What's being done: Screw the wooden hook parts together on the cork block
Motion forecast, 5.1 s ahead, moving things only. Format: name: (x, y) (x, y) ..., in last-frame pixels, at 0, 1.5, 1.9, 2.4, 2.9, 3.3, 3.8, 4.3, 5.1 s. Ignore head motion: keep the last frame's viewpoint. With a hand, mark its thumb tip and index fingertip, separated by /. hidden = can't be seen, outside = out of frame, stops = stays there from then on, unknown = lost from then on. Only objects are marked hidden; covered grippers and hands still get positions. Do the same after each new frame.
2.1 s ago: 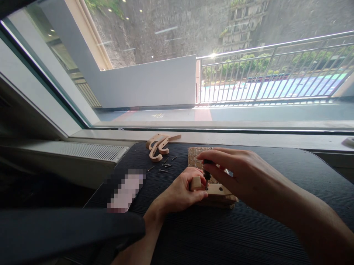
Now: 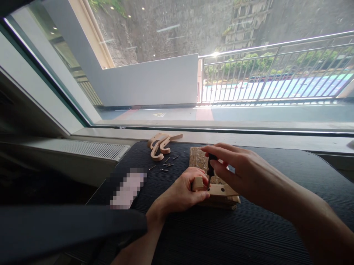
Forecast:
black-handled screwdriver: (211, 169) (211, 171) (213, 171) (212, 177) (211, 179) (207, 184) (209, 179) stops
small dark screw: (209, 188) (209, 188) (209, 188) (205, 188) (204, 190) stops
right hand: (213, 161)/(199, 151) (216, 165)/(210, 162) (215, 165)/(206, 159) (226, 175)/(219, 186) (224, 174)/(220, 187) (221, 179)/(215, 188) (216, 179)/(214, 187) (215, 175)/(211, 188) (213, 177)/(206, 183)

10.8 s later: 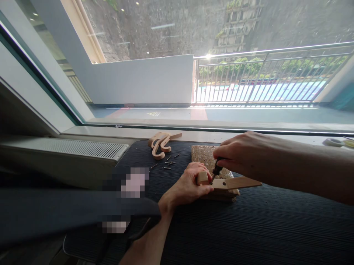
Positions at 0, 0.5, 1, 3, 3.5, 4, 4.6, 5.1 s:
black-handled screwdriver: hidden hidden (215, 170) hidden (216, 170) (217, 170) (223, 172) (222, 166)

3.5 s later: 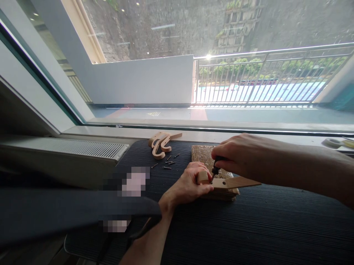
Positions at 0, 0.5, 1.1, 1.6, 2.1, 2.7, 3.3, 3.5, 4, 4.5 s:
black-handled screwdriver: (216, 169) (216, 169) (222, 171) (222, 165) (257, 170) (220, 165) (224, 160) (219, 167) (225, 153) (217, 169)
right hand: (219, 163)/(227, 169) (223, 165)/(227, 174) (230, 168)/(229, 177) (220, 163)/(222, 170) (253, 171)/(248, 173) (216, 159)/(217, 159) (216, 156)/(221, 160) (214, 157)/(219, 161) (218, 150)/(220, 153) (213, 160)/(218, 162)

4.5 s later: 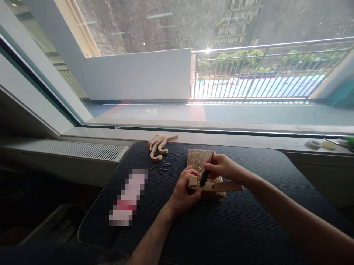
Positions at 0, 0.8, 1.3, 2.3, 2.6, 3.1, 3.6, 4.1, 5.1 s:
black-handled screwdriver: (206, 173) (217, 178) (211, 179) (212, 178) (210, 178) (202, 183) (199, 185) (198, 187) (201, 183)
right hand: (203, 166)/(207, 167) (218, 181)/(216, 185) (210, 182)/(211, 188) (216, 180)/(215, 185) (216, 180)/(214, 186) (210, 181)/(210, 188) (205, 184)/(202, 189) (203, 183)/(199, 186) (204, 179)/(198, 179)

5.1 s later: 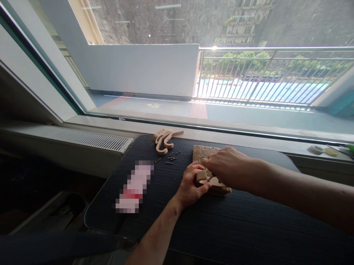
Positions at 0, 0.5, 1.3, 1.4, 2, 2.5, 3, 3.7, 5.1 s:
right hand: (215, 173)/(209, 173) (217, 174)/(216, 178) (218, 173)/(216, 178) (217, 171)/(217, 177) (220, 173)/(218, 179) (221, 172)/(215, 175) (219, 172)/(217, 178) stops

